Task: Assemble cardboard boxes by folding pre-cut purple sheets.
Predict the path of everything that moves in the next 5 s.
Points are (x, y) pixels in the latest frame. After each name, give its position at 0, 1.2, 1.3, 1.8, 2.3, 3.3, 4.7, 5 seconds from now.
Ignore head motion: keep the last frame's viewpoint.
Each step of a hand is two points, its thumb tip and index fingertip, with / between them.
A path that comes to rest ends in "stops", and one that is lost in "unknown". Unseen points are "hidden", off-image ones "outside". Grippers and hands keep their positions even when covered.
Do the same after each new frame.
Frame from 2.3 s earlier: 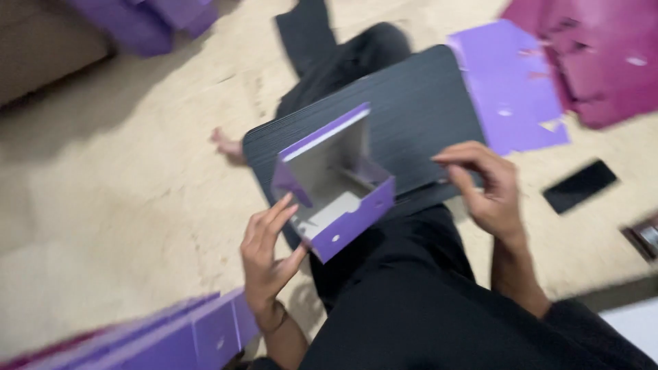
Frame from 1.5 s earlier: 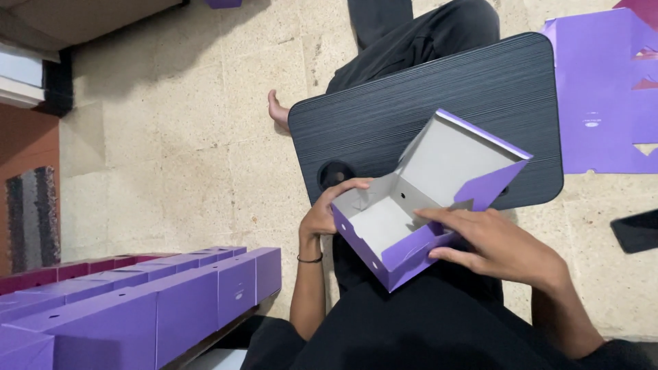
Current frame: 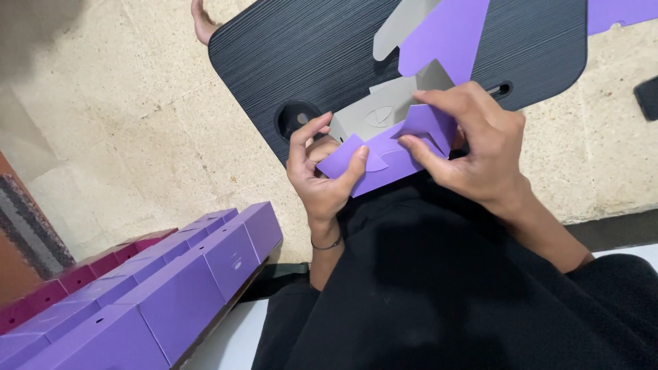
purple cardboard box with lid: (393, 139) (379, 141) (379, 140) (378, 141) (380, 140) (379, 110) (378, 125) (376, 136)
left hand: (364, 145)/(328, 116) (374, 162)/(340, 143) (375, 160)/(343, 142) (364, 159)/(357, 132) (364, 172)/(368, 150) (338, 127)/(316, 109) (322, 101)/(333, 86) (331, 124)/(327, 98)
right hand: (397, 134)/(421, 97) (394, 144)/(385, 133) (396, 144)/(387, 134) (397, 145)/(391, 135) (399, 151)/(392, 143) (419, 99)/(427, 99) (432, 104)/(424, 60) (426, 107)/(423, 79)

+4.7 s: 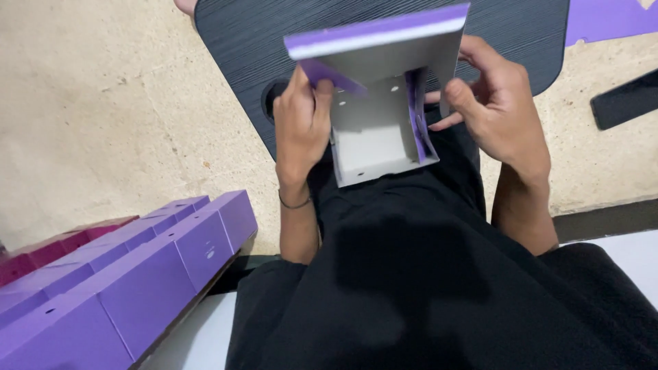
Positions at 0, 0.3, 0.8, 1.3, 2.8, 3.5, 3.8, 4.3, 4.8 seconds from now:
purple cardboard box with lid: (380, 108) (376, 120) (374, 128) (377, 136) (380, 153) stops
left hand: (323, 79)/(333, 65) (331, 104)/(326, 77) (326, 124)/(318, 87) (327, 141)/(328, 105) (340, 167)/(332, 117) (332, 172)/(338, 163) (334, 175)/(337, 166) (335, 173)/(337, 164) (337, 178)/(341, 170)
right hand: (443, 86)/(433, 44) (433, 91)/(427, 65) (419, 98)/(417, 74) (417, 107)/(415, 83) (418, 147)/(409, 98) (426, 142)/(423, 136) (430, 146)/(441, 140) (432, 131)/(435, 137) (432, 143)/(444, 157)

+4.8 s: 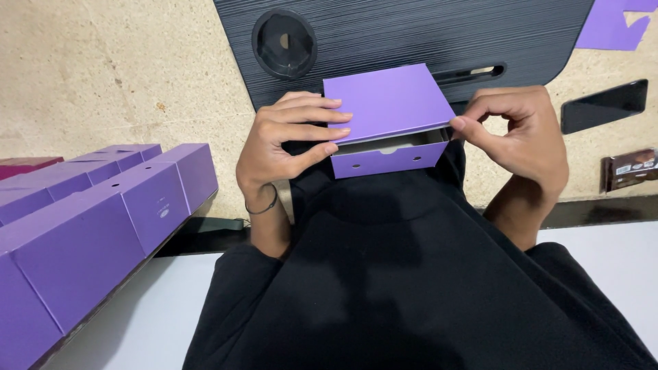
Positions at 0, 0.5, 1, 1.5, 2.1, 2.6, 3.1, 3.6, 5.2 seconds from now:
purple cardboard box with lid: (389, 117) (388, 118) (388, 119) (389, 119) (388, 127) (387, 113) outside outside hidden
left hand: (340, 143)/(347, 135) (339, 144)/(346, 136) (342, 149)/(348, 145) (343, 155)/(349, 151) (344, 168)/(345, 164) (342, 170)/(297, 57) (346, 100)/outside (339, 49)/outside unknown
right hand: (448, 120)/(455, 137) (448, 124)/(455, 133) (446, 137)/(456, 146) (459, 117)/(471, 126) (428, 175)/(439, 156) (427, 160)/(422, 92) (392, 45)/outside outside outside

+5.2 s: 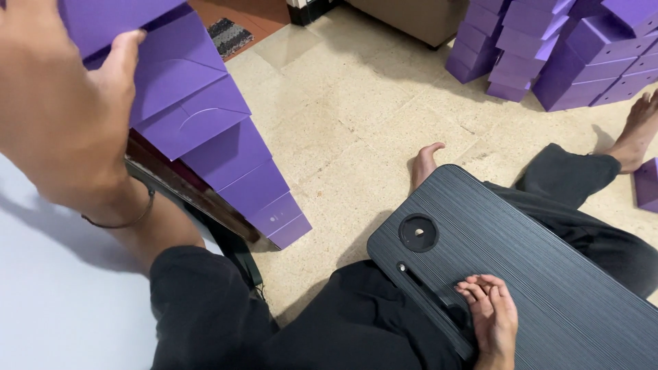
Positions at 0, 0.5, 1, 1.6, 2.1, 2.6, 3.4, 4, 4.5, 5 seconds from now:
pre-cut purple cardboard sheet with grey inside: (598, 364) (598, 364) (598, 364) (598, 364) (598, 364) outside outside outside outside outside
right hand: (494, 288)/(482, 279) (492, 287)/(481, 279) (491, 286)/(481, 277) outside outside outside outside outside outside outside

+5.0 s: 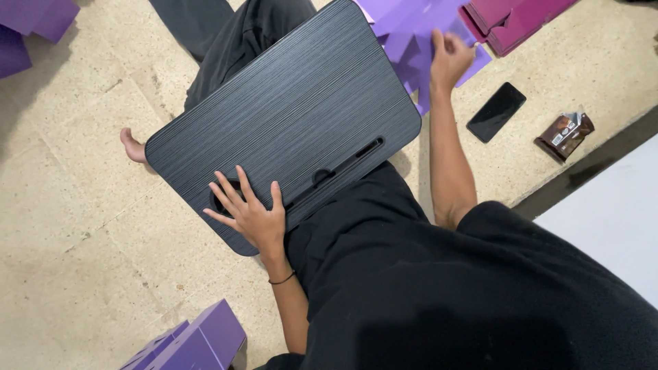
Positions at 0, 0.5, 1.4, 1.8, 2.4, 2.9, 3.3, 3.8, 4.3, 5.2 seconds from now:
pre-cut purple cardboard sheet with grey inside: (422, 31) (376, 36) (306, 103) (334, 80) (348, 85) (342, 91) (316, 90) (320, 93) (311, 91) (209, 132)
left hand: (275, 180)/(236, 167) (268, 197)/(237, 168) (258, 208)/(264, 182) (275, 177)/(266, 170) (272, 157)/(253, 157) (263, 166)/(258, 161) (279, 184)/(288, 190) (287, 179)/(296, 198) (292, 182)/(299, 203) (250, 199)/(260, 190)
right hand: (436, 30)/(433, 41) (346, 109)/(354, 112) (287, 174)/(270, 162) (296, 163)/(285, 156) (303, 235)/(299, 232) (291, 197)/(296, 194) (295, 174)/(308, 194) (305, 170)/(304, 190) (310, 165)/(308, 187) (315, 142)/(312, 146)

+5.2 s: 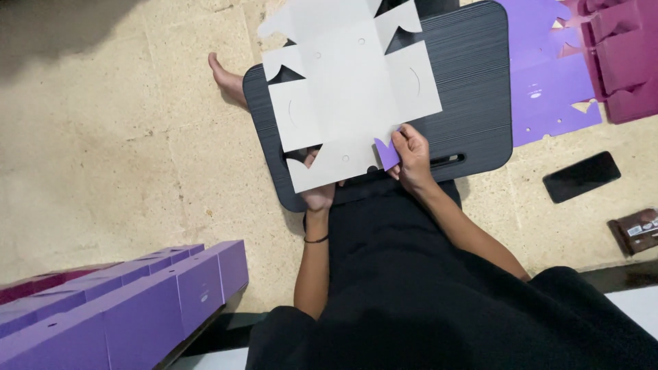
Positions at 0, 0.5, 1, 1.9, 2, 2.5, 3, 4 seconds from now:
pre-cut purple cardboard sheet with grey inside: (344, 82) (319, 83) (298, 116) (312, 132) (321, 127) (327, 127) (345, 119) (354, 119)
left hand: (314, 160)/(326, 155) (343, 158)/(349, 177) (375, 163)/(368, 180) (332, 156)/(354, 170) (332, 156)/(354, 174) (345, 159)/(358, 180) (349, 160)/(362, 181) (344, 160)/(346, 167)
right hand: (396, 132)/(391, 134) (399, 135)/(390, 133) (389, 143)/(387, 150) (401, 139)/(392, 150) (390, 147)/(388, 159) (373, 161)/(383, 173) (378, 150)/(385, 173) (381, 161)/(384, 176)

